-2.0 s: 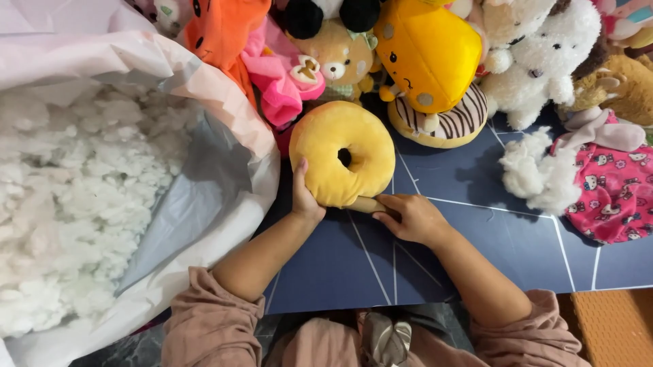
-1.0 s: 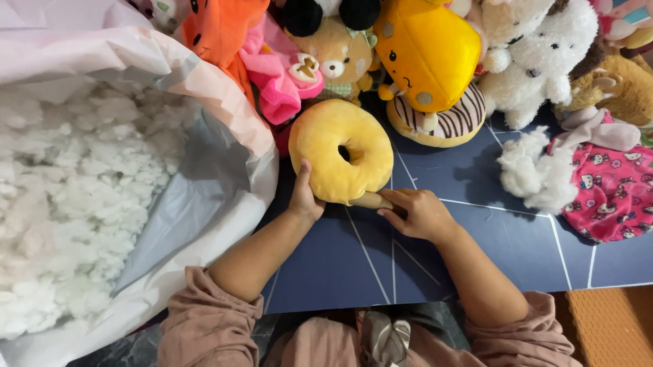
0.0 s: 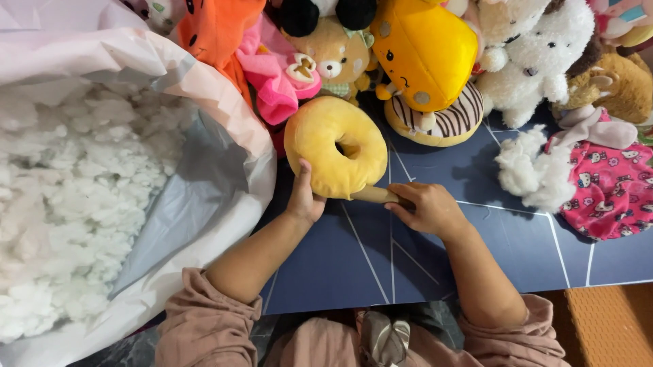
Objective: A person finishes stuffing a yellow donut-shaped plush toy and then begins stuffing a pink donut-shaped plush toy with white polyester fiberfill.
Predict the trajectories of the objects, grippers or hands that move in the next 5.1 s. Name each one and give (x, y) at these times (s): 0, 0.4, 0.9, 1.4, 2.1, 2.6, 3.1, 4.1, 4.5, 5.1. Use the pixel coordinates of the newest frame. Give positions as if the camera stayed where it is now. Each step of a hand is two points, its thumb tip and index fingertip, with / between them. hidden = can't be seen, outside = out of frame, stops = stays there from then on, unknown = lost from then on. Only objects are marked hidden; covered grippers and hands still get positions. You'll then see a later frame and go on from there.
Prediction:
yellow donut plush: (336, 147) (328, 147) (330, 144) (349, 150) (354, 162) (341, 171) (344, 169) (344, 165) stops
wooden stuffing stick: (390, 197) (386, 192) (434, 165) (487, 155) (510, 162) stops
tuft of white fiberfill: hidden hidden hidden hidden hidden hidden hidden (428, 190) (402, 187) (412, 179)
left hand: (299, 152)/(316, 143) (310, 151)/(316, 143) (304, 150)/(312, 141) (336, 166)/(367, 196) (373, 225)/(364, 161) (370, 216)/(359, 166) (366, 203)/(382, 175) (369, 202)/(377, 168) (368, 201)/(376, 167) (365, 203)/(371, 168)
right hand: (386, 206)/(387, 188) (383, 202)/(388, 183) (446, 177)/(445, 156) (473, 153)/(490, 141) (410, 184)/(405, 177) (380, 204)/(384, 196) (393, 195)/(390, 188) (435, 183)/(430, 159) (406, 173)/(390, 155) (403, 181)/(407, 162)

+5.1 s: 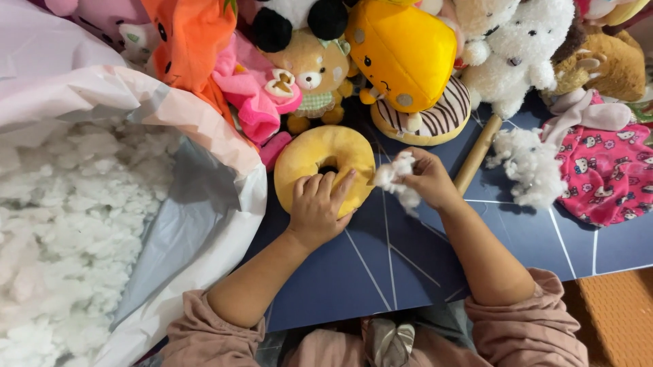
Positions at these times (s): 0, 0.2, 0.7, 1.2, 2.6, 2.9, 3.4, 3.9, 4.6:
tuft of white fiberfill: (398, 177) (385, 178) (373, 187) (371, 194) (385, 209) (373, 195) (382, 206) (391, 218) (368, 192)
right hand: (390, 180)/(392, 162) (379, 177)/(389, 169) (362, 192)/(367, 176) (372, 185)/(365, 180) (366, 203)/(357, 195) (368, 193)/(364, 188) (364, 188)/(364, 185) (363, 220)/(349, 188) (372, 192)/(364, 187)

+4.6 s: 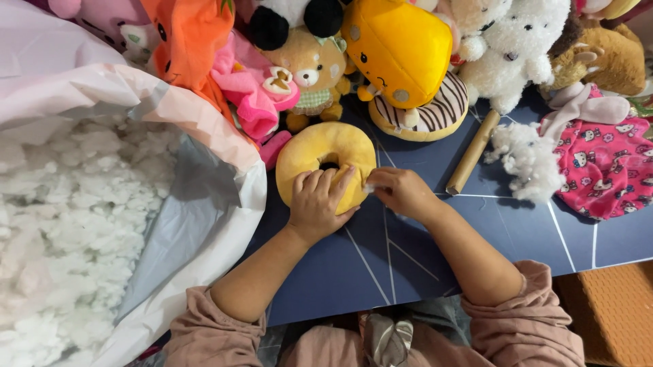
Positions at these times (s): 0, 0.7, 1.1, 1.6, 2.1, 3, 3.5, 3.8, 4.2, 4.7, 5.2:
tuft of white fiberfill: (369, 189) (399, 225) (399, 225) (410, 205) (392, 154) (379, 175) (371, 187) (368, 185) (366, 185) (369, 176) hidden
right hand: (374, 188)/(365, 184) (365, 212)/(354, 178) (357, 215)/(344, 193) (376, 180)/(371, 174) (392, 184)/(379, 148) (376, 178)/(378, 167) (364, 194)/(354, 181) (370, 187)/(362, 176) (364, 189)/(360, 182) (374, 178)/(376, 174) (379, 196)/(362, 181)

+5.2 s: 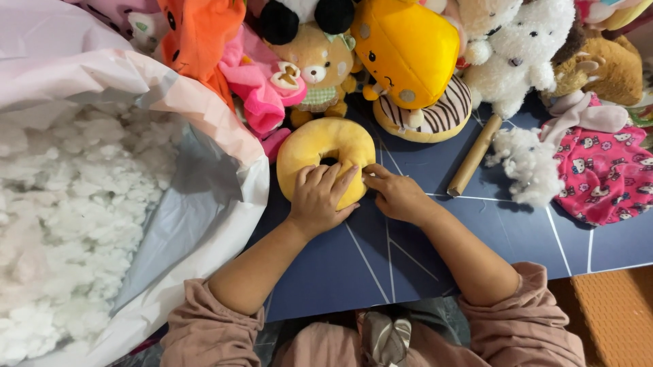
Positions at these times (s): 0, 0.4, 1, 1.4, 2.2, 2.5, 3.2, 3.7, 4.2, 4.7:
tuft of white fiberfill: hidden hidden hidden hidden hidden (518, 146) (506, 145) (503, 120) (396, 176) (393, 180)
right hand: (381, 196)/(364, 180) (377, 192)/(368, 189) (371, 179)/(371, 175) (370, 200)/(366, 186) (370, 199)/(371, 187) (464, 129)/(453, 119) (508, 154)/(499, 135) (516, 123)/(525, 108) (402, 172)/(396, 164) (388, 213)/(387, 155)

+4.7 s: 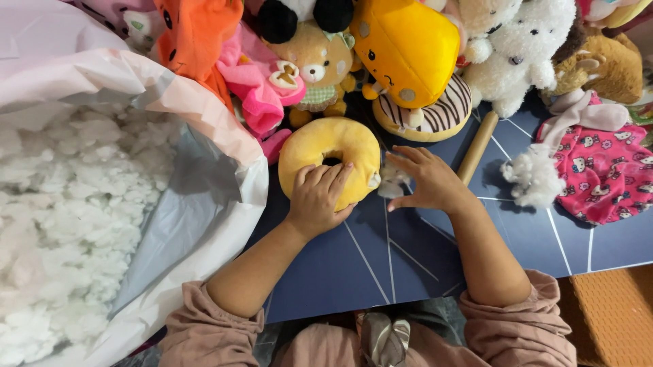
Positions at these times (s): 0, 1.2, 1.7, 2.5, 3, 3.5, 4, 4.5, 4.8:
tuft of white fiberfill: (392, 179) (379, 190) (377, 193) (371, 200) (374, 195) (371, 187) (368, 188) (369, 194) (366, 199)
left hand: (353, 202)/(352, 162) (350, 205)/(356, 166) (350, 210)/(348, 169) (357, 214)/(354, 172) (361, 208)/(347, 165) (361, 207)/(347, 166) (362, 207)/(348, 166) (363, 207)/(348, 165) (357, 207)/(351, 170)
right hand: (387, 213)/(386, 154) (380, 188)/(369, 182) (377, 186)/(370, 183) (369, 185)/(372, 183) (366, 194)/(364, 180) (372, 185)/(370, 170) (366, 192)/(368, 184) (368, 194)/(365, 189) (365, 195)/(364, 195)

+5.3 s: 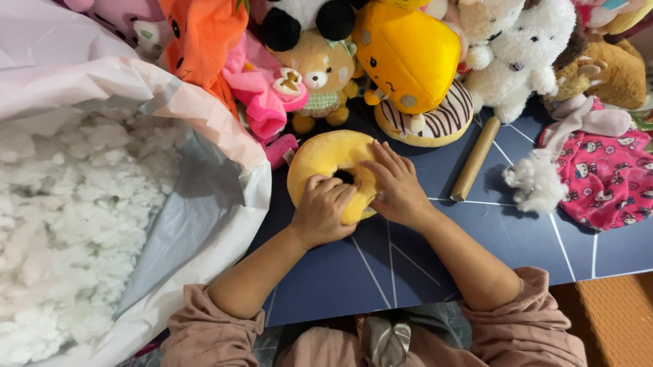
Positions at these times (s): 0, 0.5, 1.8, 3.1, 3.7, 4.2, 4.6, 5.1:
tuft of white fiberfill: hidden hidden (376, 197) (364, 200) (374, 214) (374, 209) (370, 187) (375, 200)
left hand: (355, 218)/(357, 192) (360, 219)/(359, 188) (360, 208)/(346, 168) (352, 211)/(350, 172) (355, 221)/(360, 185) (355, 219)/(359, 182) (354, 206)/(352, 168) (356, 209)/(354, 172)
right hand: (363, 201)/(362, 163) (362, 186)/(363, 155) (380, 200)/(361, 187) (364, 197)/(361, 196) (365, 204)/(363, 150) (376, 197)/(364, 153) (367, 194)/(373, 156) (368, 193)/(371, 189)

